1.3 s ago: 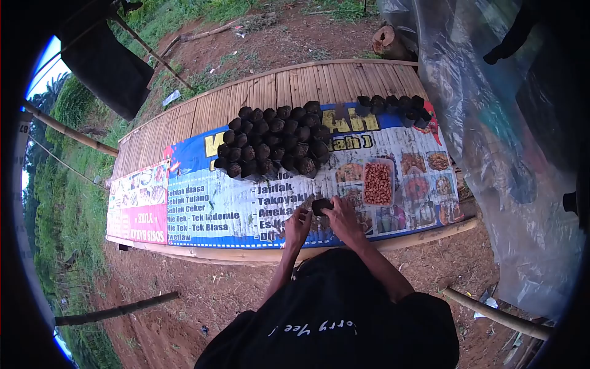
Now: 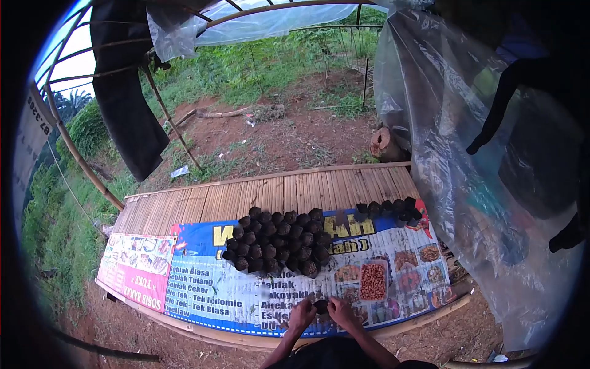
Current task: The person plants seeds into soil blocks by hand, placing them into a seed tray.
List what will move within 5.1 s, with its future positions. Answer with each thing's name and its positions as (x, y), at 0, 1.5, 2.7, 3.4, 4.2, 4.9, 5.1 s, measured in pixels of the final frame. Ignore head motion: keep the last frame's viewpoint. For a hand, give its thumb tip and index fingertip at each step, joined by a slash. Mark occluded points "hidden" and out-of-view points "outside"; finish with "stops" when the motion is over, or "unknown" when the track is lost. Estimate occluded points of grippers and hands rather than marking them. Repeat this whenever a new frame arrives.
small black soil-filled polybag: (321, 306) (316, 308) (310, 307) stops
left hand: (315, 308)/(310, 308) (305, 305)/(299, 304) (301, 307)/(298, 306) (301, 310)/(297, 309) (298, 308)/(296, 305) stops
right hand: (329, 303)/(332, 304) (324, 302)/(331, 303) (319, 305)/(323, 308) (316, 307)/(320, 310) (314, 310)/(319, 312) (318, 309)/(319, 310) (316, 315)/(311, 309)

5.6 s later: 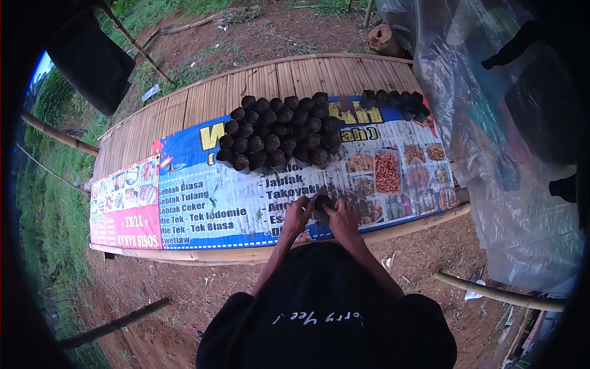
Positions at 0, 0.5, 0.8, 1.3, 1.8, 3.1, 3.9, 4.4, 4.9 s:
small black soil-filled polybag: (323, 205) (323, 205) (323, 204) (324, 205) (321, 206) (326, 208) (328, 197) stops
left hand: (312, 202)/(309, 203) (316, 203)/(312, 204) (316, 203)/(313, 203) (315, 201)/(312, 201) (315, 206)/(311, 206) (322, 201)/(315, 199) (319, 197)/(316, 195) (323, 188)/(318, 186) (317, 195)/(314, 192)
right hand: (334, 212)/(326, 206) (330, 212)/(329, 209) (331, 214)/(330, 213) (338, 199)/(339, 199) (328, 205)/(333, 207) (327, 212)/(332, 217) (335, 194)/(340, 197) stops

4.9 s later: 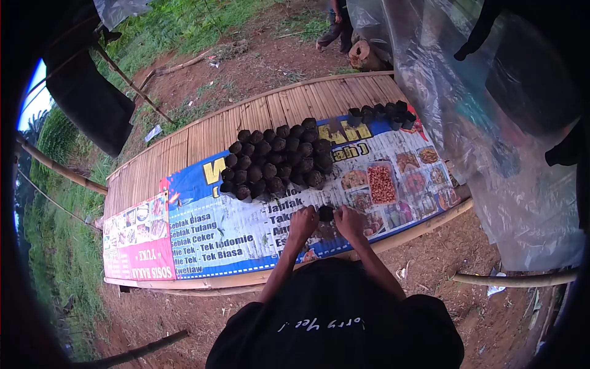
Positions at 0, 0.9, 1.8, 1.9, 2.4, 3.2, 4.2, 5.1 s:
right hand: (334, 212)/(339, 214) (330, 221)/(334, 225) (333, 218)/(337, 223) (333, 218)/(337, 222) (328, 223)/(334, 228) (331, 221)/(338, 227) (334, 206)/(338, 211) (334, 208)/(339, 213)

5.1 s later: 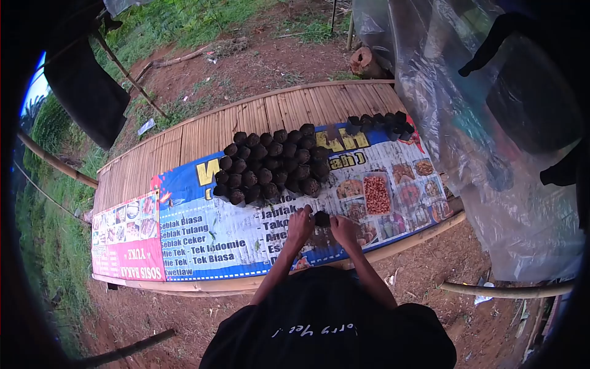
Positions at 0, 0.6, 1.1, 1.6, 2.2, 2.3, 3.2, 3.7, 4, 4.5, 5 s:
left hand: (313, 216)/(309, 213) (310, 220)/(310, 219) (308, 219)/(308, 219) (315, 220)/(310, 214) (324, 226)/(318, 219) (322, 224)/(318, 222) (312, 228)/(311, 227) (317, 224)/(314, 220) (315, 224)/(314, 222) (310, 226)/(310, 225) (308, 223)/(309, 222)
right hand: (329, 217)/(334, 222) (329, 223)/(332, 228) (329, 222)/(332, 228) (325, 225)/(327, 235) (331, 229)/(335, 233) (333, 230)/(336, 233) (329, 226)/(332, 229) (324, 232)/(331, 237) (327, 232)/(331, 234) (326, 228)/(330, 230) (326, 224)/(330, 226)

